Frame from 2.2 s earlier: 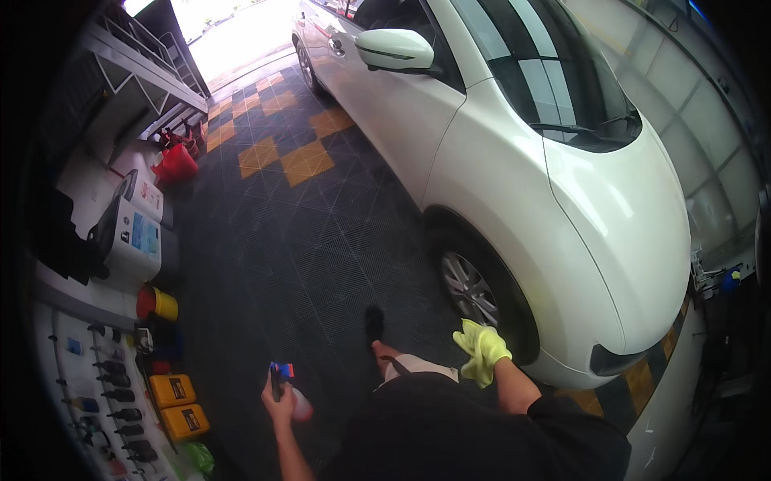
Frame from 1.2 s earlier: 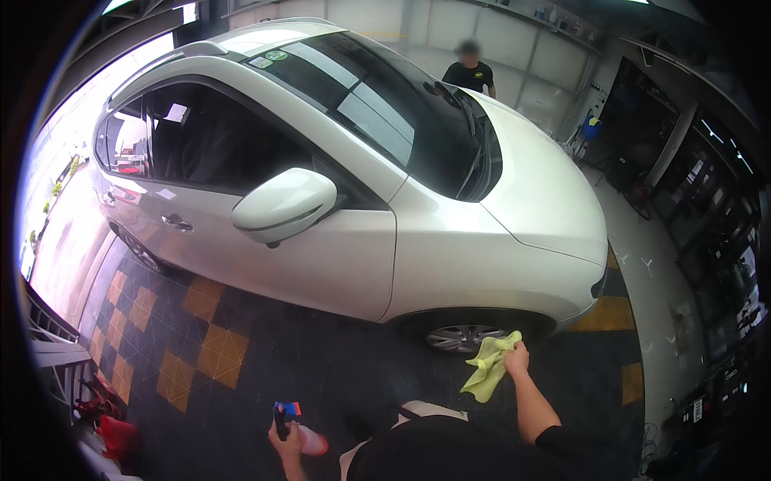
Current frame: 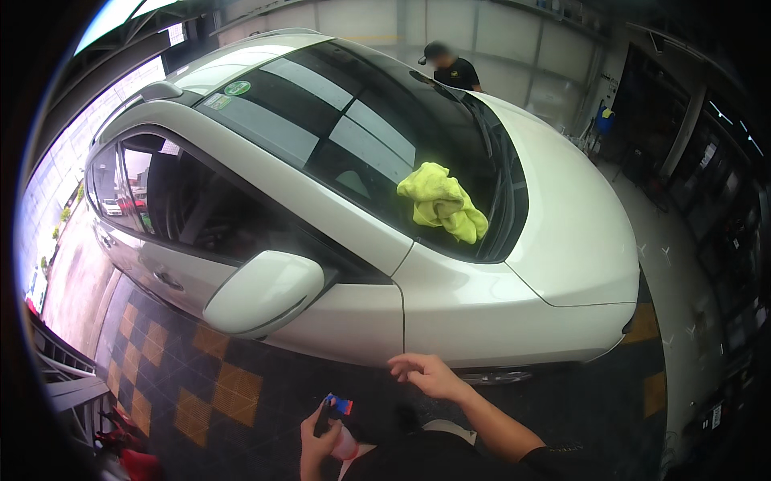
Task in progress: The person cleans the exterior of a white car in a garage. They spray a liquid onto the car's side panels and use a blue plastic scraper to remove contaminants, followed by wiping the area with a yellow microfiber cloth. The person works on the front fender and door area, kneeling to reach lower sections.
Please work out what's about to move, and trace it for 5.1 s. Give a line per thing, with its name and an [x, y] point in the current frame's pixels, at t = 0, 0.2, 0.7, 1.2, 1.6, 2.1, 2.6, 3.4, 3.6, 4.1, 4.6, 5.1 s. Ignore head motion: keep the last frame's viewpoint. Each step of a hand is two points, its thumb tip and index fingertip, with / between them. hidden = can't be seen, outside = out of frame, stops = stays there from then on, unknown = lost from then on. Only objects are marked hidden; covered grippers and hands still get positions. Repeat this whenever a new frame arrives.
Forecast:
spray bottle with pink liquid: [339, 438] [347, 418] [355, 401] [344, 401] [348, 404] [346, 412] [340, 419] [302, 427] [293, 428] [296, 437] [308, 448] [383, 467]
blue plastic scraper with orange blade: [342, 405] [365, 390] [384, 375] [371, 379] [377, 383] [379, 390] [374, 400] [331, 406] [322, 408] [333, 427] [340, 429] [422, 446]
left hand: [339, 425]/[331, 402] [355, 410]/[358, 383] [367, 396]/[382, 369] [357, 399]/[373, 375] [359, 408]/[378, 382] [359, 415]/[381, 392] [353, 424]/[375, 403] [315, 432]/[329, 410] [307, 432]/[319, 412] [305, 445]/[319, 433] [320, 455]/[337, 442] [400, 471]/[419, 453]
right hand: [410, 374]/[390, 359] [415, 391]/[400, 377] [402, 380]/[395, 365] [377, 390]/[379, 381] [378, 393]/[378, 385] [382, 394]/[379, 389] [375, 404]/[374, 396] [335, 414]/[335, 408] [329, 416]/[330, 413] [346, 428]/[344, 423] [354, 432]/[352, 425] [421, 448]/[424, 445]

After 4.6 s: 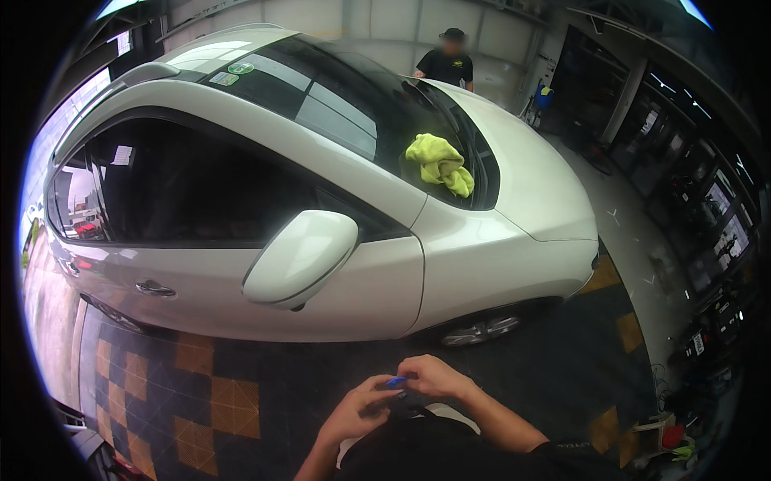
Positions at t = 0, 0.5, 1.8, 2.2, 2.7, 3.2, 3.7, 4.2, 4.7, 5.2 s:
spray bottle with pink liquid: [375, 409] [453, 399] [488, 415] [495, 412] stops
blue plastic scraper with orange blade: [396, 381] [475, 372] [492, 390] [499, 387] [500, 391] [504, 388] [502, 384] [500, 379] stops
left hand: [388, 412]/[402, 391] [469, 399]/[479, 374] [495, 413]/[505, 392] [499, 410]/[512, 388] [503, 413]/[511, 392] [504, 414]/[514, 392] [502, 414]/[508, 396] [496, 412]/[503, 391] stops
right hand: [407, 383]/[401, 378] [471, 378]/[472, 375] [491, 397]/[486, 394] [496, 395]/[494, 390] [499, 397]/[494, 393] [499, 395]/[496, 391] [502, 390]/[499, 388] [500, 386]/[500, 383] stops

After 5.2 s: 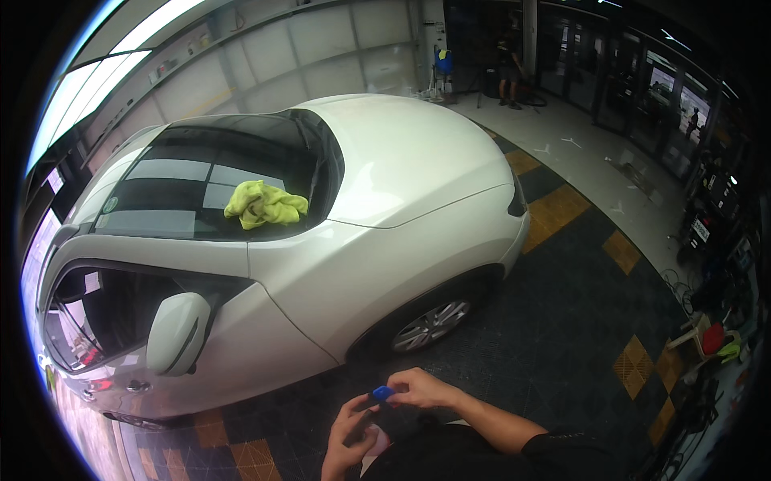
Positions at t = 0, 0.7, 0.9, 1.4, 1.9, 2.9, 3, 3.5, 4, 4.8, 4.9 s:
spray bottle with pink liquid: [371, 438] [337, 434] [324, 444] [308, 448] [296, 451] [291, 470] [293, 469] [292, 476] outside [286, 447] [284, 435]
blue plastic scraper with orange blade: [382, 394] [394, 377] [407, 356] [465, 342] [414, 345] [384, 362] [373, 363] [364, 379] [330, 371] [335, 337] [338, 336]
left hand: [377, 434]/[378, 411] [333, 424]/[328, 405] [316, 432]/[308, 417] [307, 475]/[304, 476] [293, 433]/[288, 422] [288, 453]/[286, 446] [288, 451]/[287, 443] [286, 457]/[284, 449] [286, 465]/[283, 459] [284, 434]/[275, 423] [283, 422]/[272, 408]
right hand: [388, 400]/[390, 396] [391, 381]/[393, 375] [403, 359]/[405, 354] [462, 338]/[469, 336] [415, 343]/[425, 341] [380, 361]/[391, 359] [371, 363]/[382, 362] [361, 378]/[371, 375] [328, 370]/[338, 366] [338, 331]/[339, 334] [344, 328]/[344, 331]

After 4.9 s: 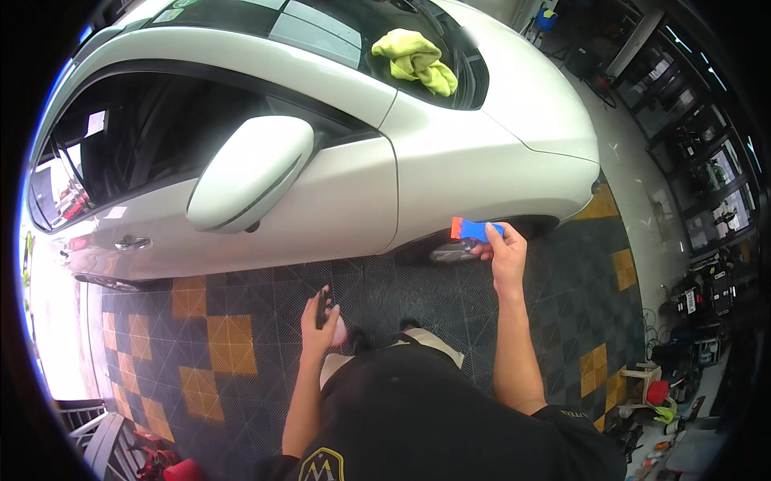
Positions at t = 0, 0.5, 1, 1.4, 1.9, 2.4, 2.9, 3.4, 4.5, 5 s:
spray bottle with pink liquid: [333, 326] [382, 325] [393, 332] [403, 328] [411, 323] [408, 328] [407, 309] [410, 287] [336, 318] [263, 350]
blue plastic scraper with orange blade: [476, 230] [479, 232] [493, 239] [502, 263] [500, 263] [549, 207] [522, 269] [511, 265] [445, 214] [413, 164]
left hand: [337, 310]/[326, 290] [385, 310]/[376, 287] [395, 317]/[386, 295] [407, 315]/[402, 291] [416, 313]/[411, 289] [419, 314]/[412, 291] [405, 268]/[387, 258] [405, 217]/[397, 232] [334, 267]/[330, 265] [244, 317]/[247, 310]
right hand: [490, 224]/[482, 227] [488, 225]/[486, 228] [495, 249]/[490, 248] [507, 270]/[503, 274] [506, 267]/[503, 273] [563, 210]/[558, 213] [525, 268]/[528, 273] [514, 264]/[518, 268] [441, 208]/[444, 208] [410, 161]/[413, 158]

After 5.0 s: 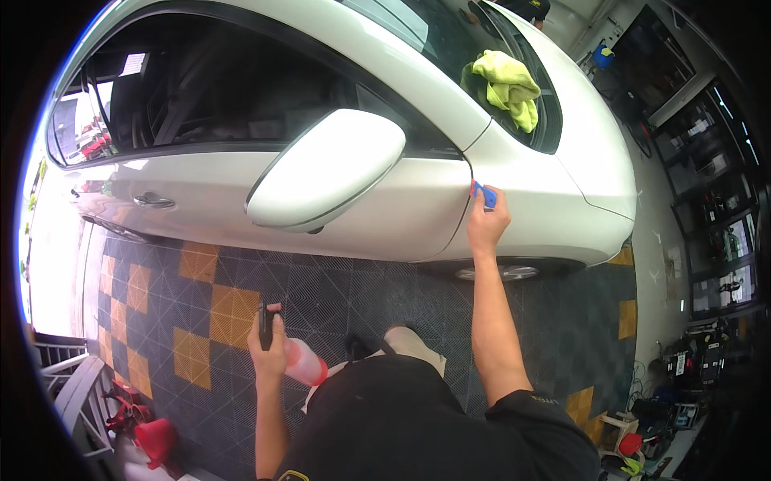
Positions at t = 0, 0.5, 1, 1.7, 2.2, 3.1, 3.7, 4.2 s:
spray bottle with pink liquid: [295, 355] [291, 329] [283, 320] [272, 343] [277, 338] stops
blue plastic scraper with orange blade: [484, 194] [495, 202] [481, 201] [502, 197] [478, 192] [460, 201] [443, 192] [461, 187]
left hand: [280, 317]/[282, 309] [282, 294]/[283, 286] [278, 284]/[278, 278] [267, 317]/[268, 309] [274, 314]/[273, 303] [276, 320]/[275, 308] stops
right hand: [482, 191]/[485, 188] [492, 197]/[493, 195] [475, 197]/[479, 195] [495, 192]/[497, 189] [470, 187]/[472, 184] [455, 198]/[458, 194] [446, 188]/[449, 185] [448, 181]/[450, 179]

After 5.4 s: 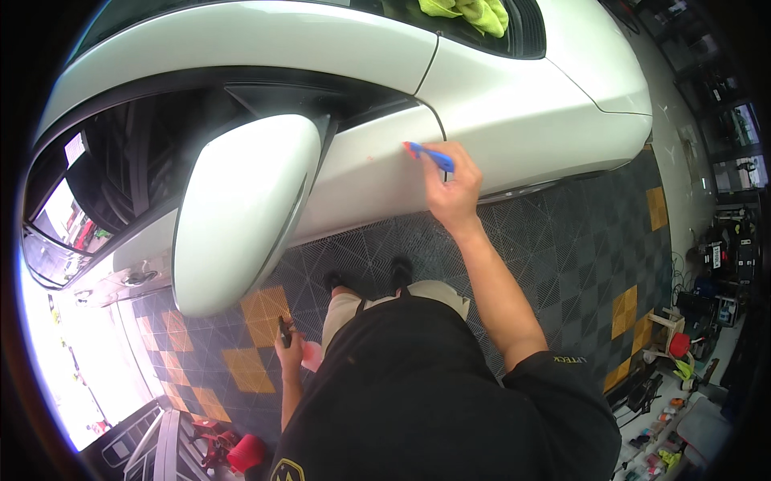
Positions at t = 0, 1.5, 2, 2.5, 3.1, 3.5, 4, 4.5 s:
spray bottle with pink liquid: [306, 351] [367, 290] [373, 283] [378, 284] [378, 280] [374, 279] [352, 293] [339, 301]
blue plastic scraper with orange blade: [430, 155] [456, 138] [468, 123] [456, 139] [471, 129] [466, 110] [469, 145] [372, 150]
left hand: [294, 333]/[290, 321] [376, 250]/[381, 221] [380, 266]/[386, 236] [384, 271]/[393, 238] [384, 271]/[394, 238] [387, 271]/[384, 237] [355, 272]/[365, 240] [343, 288]/[350, 259]
right hand: [438, 149]/[438, 143] [452, 138]/[451, 133] [458, 129]/[454, 122] [451, 144]/[450, 139] [468, 127]/[469, 123] [460, 106]/[466, 109] [451, 150]/[453, 149] [391, 133]/[397, 130]

